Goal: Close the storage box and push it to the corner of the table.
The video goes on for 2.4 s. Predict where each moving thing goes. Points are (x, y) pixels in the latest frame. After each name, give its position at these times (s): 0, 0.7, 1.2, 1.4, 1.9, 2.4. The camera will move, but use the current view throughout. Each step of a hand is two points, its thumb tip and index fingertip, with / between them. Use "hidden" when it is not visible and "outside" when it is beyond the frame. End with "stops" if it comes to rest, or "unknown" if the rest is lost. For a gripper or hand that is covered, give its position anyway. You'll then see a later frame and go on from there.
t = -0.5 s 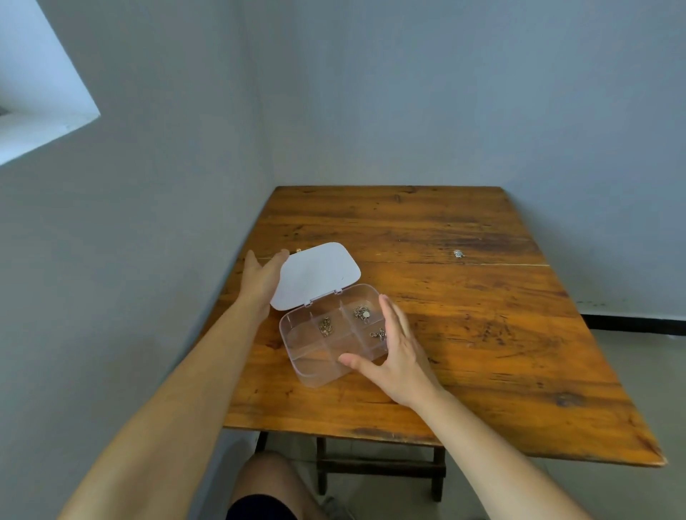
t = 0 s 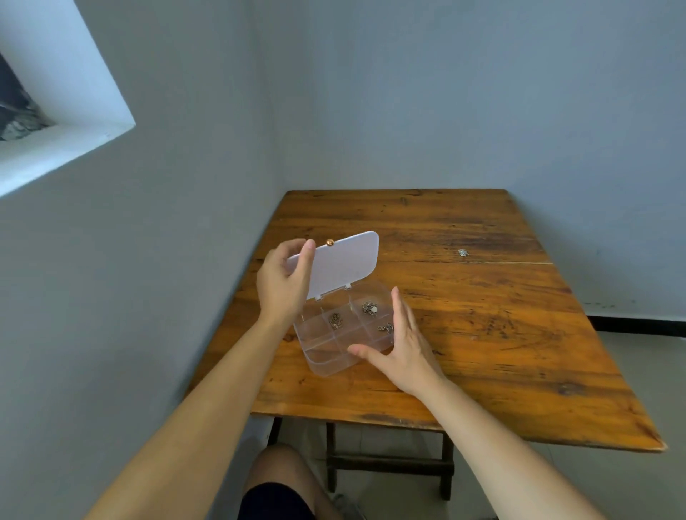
clear plastic storage box with white lid: (341, 323) (350, 324) (346, 311) (312, 284) (268, 258) (266, 258)
left hand: (310, 243)/(307, 241) (343, 335)/(339, 317) (344, 336)/(337, 296) (328, 303)/(308, 276) (294, 270)/(266, 255) (315, 285)/(293, 258)
right hand: (349, 343)/(395, 285) (366, 361)/(381, 305) (366, 363)/(409, 300) (363, 358)/(386, 313) stops

